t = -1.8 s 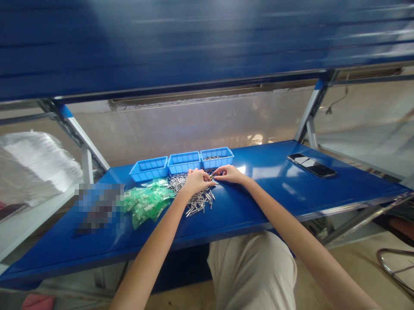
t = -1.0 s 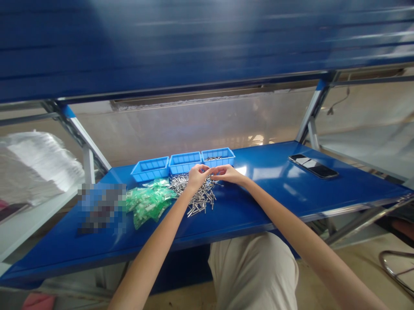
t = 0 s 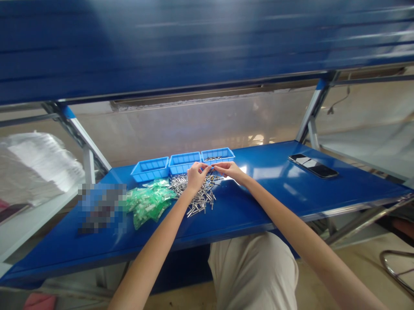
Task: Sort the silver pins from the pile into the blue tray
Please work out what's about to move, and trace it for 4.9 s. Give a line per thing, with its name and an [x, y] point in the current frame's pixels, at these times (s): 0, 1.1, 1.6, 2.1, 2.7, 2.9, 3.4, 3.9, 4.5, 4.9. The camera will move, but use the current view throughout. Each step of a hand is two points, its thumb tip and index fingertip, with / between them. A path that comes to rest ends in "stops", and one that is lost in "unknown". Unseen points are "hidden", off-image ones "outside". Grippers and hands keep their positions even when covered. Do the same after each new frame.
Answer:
left hand: [211, 166]/[209, 169] [212, 172]/[212, 172] [203, 169]/[203, 168] [207, 169]/[207, 168] [213, 184]/[210, 183] [215, 182]/[210, 182] [209, 186]/[208, 186] [209, 176]/[208, 176] [211, 170]/[209, 172] [211, 170]/[210, 171]
right hand: [215, 168]/[211, 166] [216, 164]/[214, 166] [219, 163]/[220, 168] [219, 163]/[216, 158] [218, 167]/[215, 164] [218, 167]/[215, 164] [217, 168]/[214, 165] [213, 172]/[210, 170] [213, 173]/[212, 173] [214, 167]/[212, 168]

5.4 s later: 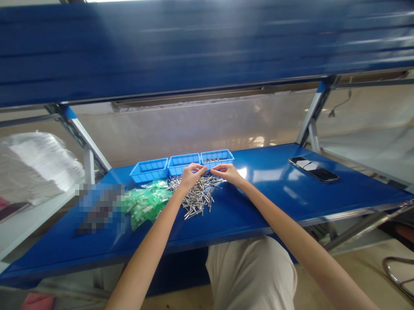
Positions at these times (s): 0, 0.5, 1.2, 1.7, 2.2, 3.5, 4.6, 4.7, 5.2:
silver pin: [209, 170] [221, 160] hidden hidden hidden hidden hidden hidden hidden
silver pin: hidden hidden hidden [210, 179] [211, 175] [219, 162] hidden hidden hidden
left hand: [207, 168]/[206, 169] [191, 165]/[193, 160] [194, 164]/[197, 162] [208, 180]/[210, 180] [210, 178]/[210, 177] [197, 167]/[198, 165] [208, 184]/[209, 183] [207, 184]/[209, 182] [210, 178]/[210, 175]
right hand: [212, 171]/[211, 172] [222, 160]/[221, 161] [213, 173]/[213, 171] [212, 182]/[211, 180] [213, 175]/[213, 176] [219, 161]/[218, 163] [215, 181]/[216, 180] [215, 180]/[216, 180] [213, 175]/[212, 174]

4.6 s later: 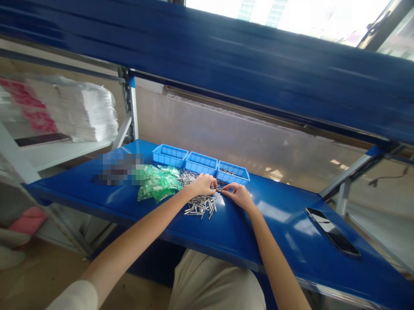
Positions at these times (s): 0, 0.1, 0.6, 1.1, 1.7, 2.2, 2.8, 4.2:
silver pin: [219, 190] [218, 190] [221, 184] [221, 180] [221, 178] [230, 173] hidden hidden
silver pin: hidden hidden hidden hidden hidden hidden [221, 190] [225, 180]
left hand: [214, 191]/[215, 190] [213, 190]/[215, 189] [219, 186]/[219, 183] [220, 181]/[221, 183] [221, 177]/[219, 178] [215, 174]/[216, 171] [220, 194]/[219, 194] [223, 182]/[222, 185]
right hand: [222, 191]/[223, 191] [223, 191]/[223, 191] [223, 185]/[222, 184] [224, 181]/[222, 181] [224, 181]/[222, 181] [235, 174]/[231, 170] [223, 191]/[222, 189] [227, 179]/[224, 180]

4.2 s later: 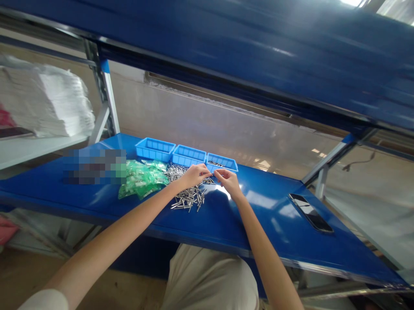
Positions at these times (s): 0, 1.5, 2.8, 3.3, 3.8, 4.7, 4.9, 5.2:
silver pin: hidden [211, 180] [212, 174] [213, 171] hidden hidden hidden hidden
right hand: [215, 172]/[213, 173] [213, 181]/[213, 179] [214, 173]/[213, 172] [215, 172]/[212, 172] [222, 166]/[221, 162] [211, 181]/[210, 178] [210, 181]/[209, 177] [210, 175]/[208, 172]

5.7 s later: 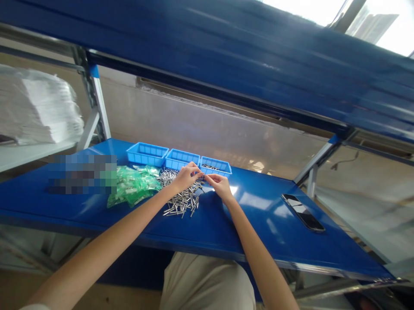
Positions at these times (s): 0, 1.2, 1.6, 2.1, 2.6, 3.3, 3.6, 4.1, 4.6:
silver pin: hidden hidden hidden [200, 183] [201, 183] [203, 177] [206, 177] [204, 176] [208, 174]
left hand: [204, 174]/[203, 176] [201, 177]/[201, 172] [200, 183]/[201, 183] [199, 182]/[199, 183] [200, 182]/[199, 184] [201, 176]/[201, 177] [205, 178]/[204, 179] [203, 178]/[201, 179] [200, 178]/[199, 179]
right hand: [206, 176]/[204, 177] [216, 169]/[216, 163] [203, 184]/[204, 184] [203, 182]/[204, 184] [203, 183]/[204, 184] [204, 179]/[204, 180] [207, 176]/[206, 178] [207, 173]/[205, 177] [209, 173]/[208, 175]

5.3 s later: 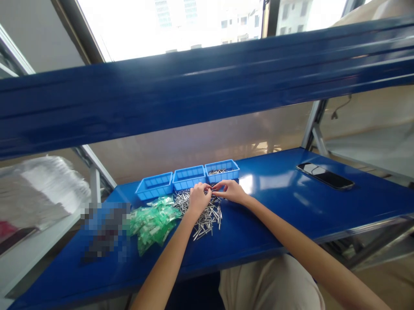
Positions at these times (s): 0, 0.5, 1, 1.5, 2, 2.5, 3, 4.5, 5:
silver pin: hidden hidden hidden [215, 186] [215, 183] [213, 182] [219, 178] hidden hidden
left hand: [209, 189]/[212, 189] [212, 191]/[214, 191] [210, 190]/[212, 191] [215, 190]/[216, 191] [216, 185]/[217, 187] [211, 180]/[210, 182] [218, 191]/[219, 191] [213, 186]/[216, 181] [213, 184]/[212, 186]
right hand: [214, 193]/[214, 190] [217, 193]/[215, 194] [220, 189]/[219, 189] [218, 185]/[216, 186] [217, 179]/[216, 180] [215, 181]/[215, 183] [219, 177]/[219, 181] [217, 183]/[215, 183] [216, 180]/[216, 181]

